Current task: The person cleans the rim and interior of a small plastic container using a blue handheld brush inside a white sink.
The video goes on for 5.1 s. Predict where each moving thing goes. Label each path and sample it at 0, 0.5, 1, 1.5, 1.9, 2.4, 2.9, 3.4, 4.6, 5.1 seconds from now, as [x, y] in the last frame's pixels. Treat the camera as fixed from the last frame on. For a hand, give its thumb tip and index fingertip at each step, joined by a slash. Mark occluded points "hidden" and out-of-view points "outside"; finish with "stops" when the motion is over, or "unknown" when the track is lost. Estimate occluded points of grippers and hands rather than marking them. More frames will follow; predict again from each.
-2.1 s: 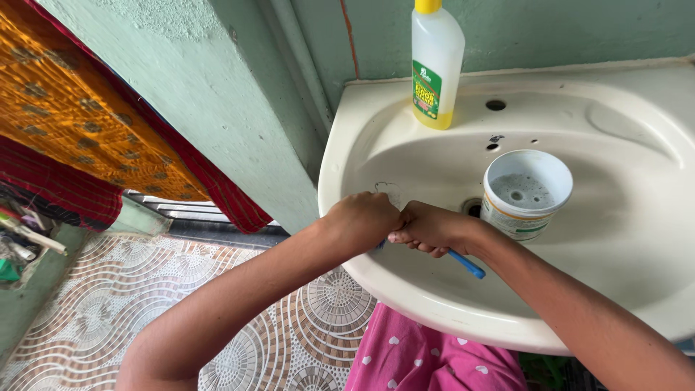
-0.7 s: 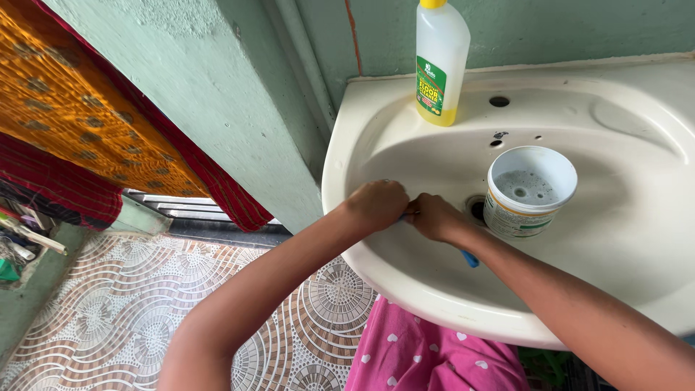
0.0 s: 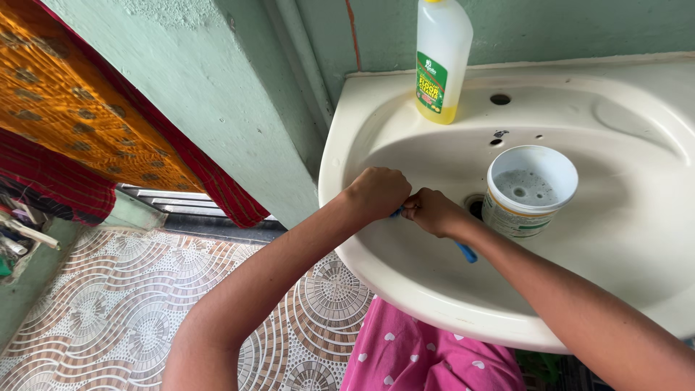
blue handheld scrub brush: [430, 225] [418, 231] [416, 235] [403, 219] [407, 195] [395, 190] [403, 191] [399, 204] [585, 182] [567, 183]
left hand: [389, 197]/[385, 199] [370, 201]/[369, 200] [369, 205]/[368, 207] [382, 191]/[351, 126] [384, 175]/[346, 113] [342, 179]/[329, 158] [338, 190]/[358, 163] [334, 193]/[357, 167] [363, 197]/[371, 185] [358, 196]/[368, 187]
right hand: [400, 209]/[404, 217] [391, 218]/[386, 222] [386, 228]/[398, 233] [379, 207]/[383, 219] [383, 188]/[392, 199] [372, 185]/[380, 193] [384, 182]/[396, 200] [375, 193]/[388, 206] [567, 170]/[564, 173] [540, 179]/[538, 177]

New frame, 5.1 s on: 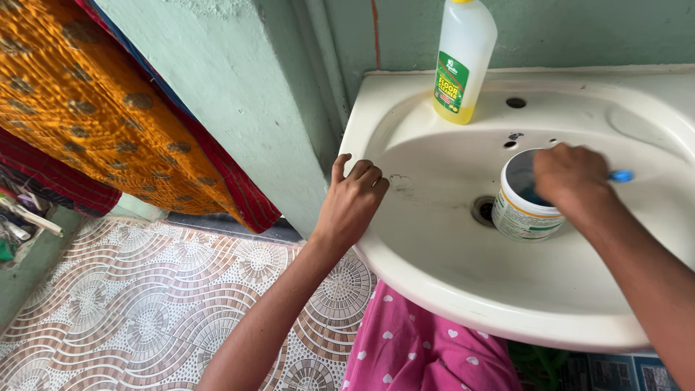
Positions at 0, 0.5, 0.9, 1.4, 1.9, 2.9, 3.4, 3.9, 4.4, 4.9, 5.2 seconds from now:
blue handheld scrub brush: [576, 185] [463, 177] [419, 192] [432, 216] [424, 220] [424, 220] [417, 220] [432, 227] [425, 225] [430, 221] [423, 219]
left hand: [372, 191]/[382, 183] [357, 188]/[379, 163] [387, 168]/[347, 124] [387, 170]/[346, 119] [382, 151]/[346, 122] [365, 147]/[357, 128] [369, 153]/[360, 131] [371, 156]/[362, 133] stops
right hand: [549, 181]/[547, 178] [451, 188]/[446, 171] [411, 194]/[401, 175] [411, 197]/[412, 186] [405, 206]/[403, 196] [402, 206]/[397, 194] [396, 205]/[388, 197] [405, 210]/[399, 214] [398, 210]/[390, 212] [400, 204]/[394, 205] [396, 202]/[392, 209]

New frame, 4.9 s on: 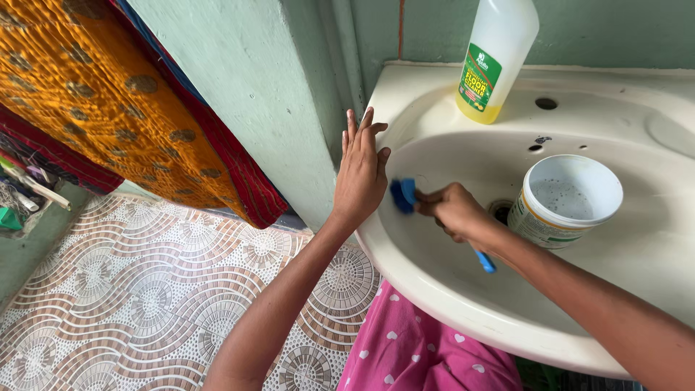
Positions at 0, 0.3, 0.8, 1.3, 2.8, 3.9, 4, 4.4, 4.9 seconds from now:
blue handheld scrub brush: [445, 226] [439, 224] [454, 232] [454, 244] [466, 226] [447, 240] [442, 233] [443, 227] [456, 233]
left hand: [384, 149]/[382, 129] [385, 150]/[383, 129] [384, 153]/[383, 128] [384, 155]/[383, 129] [394, 164]/[390, 133] stops
right hand: [415, 206]/[408, 205] [411, 204]/[405, 210] [423, 214]/[420, 217] [421, 228]/[414, 233] [439, 196]/[443, 211] [419, 219]/[422, 221] [417, 213]/[422, 218] [419, 209]/[422, 209] [427, 211]/[435, 217]

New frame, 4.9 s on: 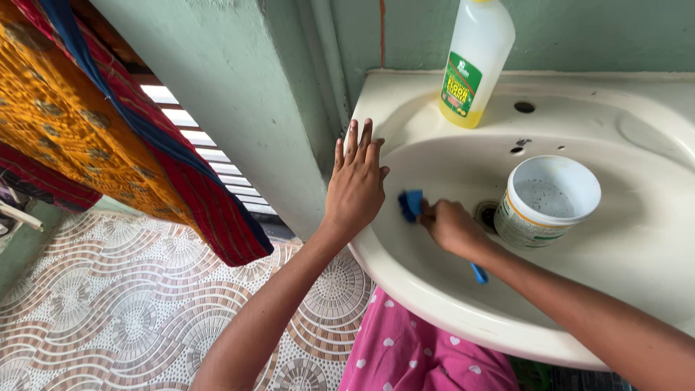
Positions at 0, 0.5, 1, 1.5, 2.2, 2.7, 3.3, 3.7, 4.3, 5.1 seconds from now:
blue handheld scrub brush: [445, 237] [441, 246] [438, 246] [434, 241] [454, 234] [458, 228] [469, 226] [462, 228] [466, 221] [471, 235]
left hand: [383, 167]/[377, 138] [385, 168]/[378, 140] [396, 183]/[394, 172] [400, 201]/[397, 193] [412, 190]/[416, 186] [427, 194]/[423, 188] [433, 201]/[425, 200] [431, 208]/[425, 207] [433, 206]/[425, 205] [440, 216]/[432, 214]
right hand: [417, 217]/[425, 223] [412, 226]/[416, 223] [410, 233]/[412, 239] [404, 225]/[408, 237] [421, 215]/[416, 216] [433, 205]/[433, 210] [446, 203]/[451, 212] [440, 210]/[442, 216] [449, 214]/[453, 214] [441, 216]/[452, 224]

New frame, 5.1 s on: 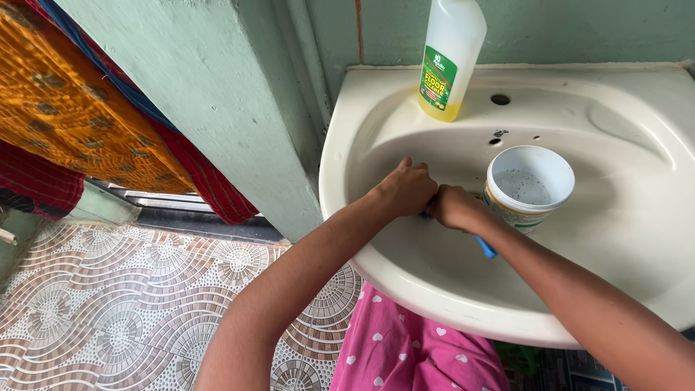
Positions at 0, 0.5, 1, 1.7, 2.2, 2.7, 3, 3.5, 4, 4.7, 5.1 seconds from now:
blue handheld scrub brush: [456, 223] [463, 229] [469, 221] [471, 223] [469, 211] [460, 210] [468, 220] [465, 214] [461, 222] [468, 223] [468, 214]
left hand: [425, 205]/[418, 204] [428, 205]/[424, 205] [438, 193]/[437, 193] [433, 200]/[434, 202] [433, 194]/[431, 198] [429, 186]/[425, 190] [432, 200]/[429, 204] [427, 194]/[430, 197] [423, 195]/[422, 200] [431, 205]/[431, 208] [431, 195]/[445, 185]
right hand: [427, 205]/[438, 212] [445, 221]/[443, 223] [455, 207]/[458, 214] [462, 216]/[459, 219] [458, 208]/[456, 209] [447, 201]/[449, 203] [464, 218]/[458, 217] [448, 201]/[447, 200] [443, 209]/[447, 208] [452, 209]/[449, 208] [456, 199]/[453, 199]

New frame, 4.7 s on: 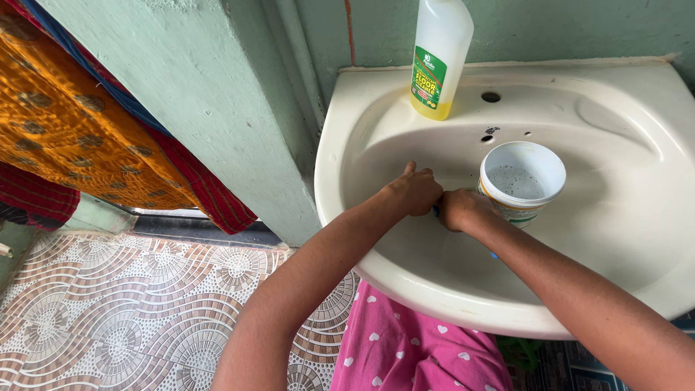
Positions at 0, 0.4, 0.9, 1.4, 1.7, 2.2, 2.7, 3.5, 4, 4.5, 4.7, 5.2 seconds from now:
blue handheld scrub brush: [463, 223] [462, 214] [457, 219] [457, 233] [456, 219] [454, 226] [454, 226] [446, 213] [439, 220] [438, 225] [453, 207] [447, 218]
left hand: [425, 206]/[425, 209] [425, 196]/[439, 186] [427, 195]/[424, 198] [430, 193]/[427, 197] [427, 190]/[424, 193] [427, 190]/[426, 192] [426, 196]/[425, 195] [419, 192]/[420, 190] [414, 193]/[413, 194] [403, 200]/[405, 192] [409, 194]/[405, 189] [411, 189]/[412, 192]
right hand: [446, 209]/[443, 209] [450, 199]/[447, 200] [446, 206]/[445, 206] [444, 217]/[442, 221] [440, 204]/[442, 203] [444, 212]/[441, 214] [420, 214]/[432, 215] [429, 202]/[435, 208] [409, 211]/[420, 210] [402, 220]/[407, 216] [424, 202]/[439, 204] [421, 212]/[437, 212]

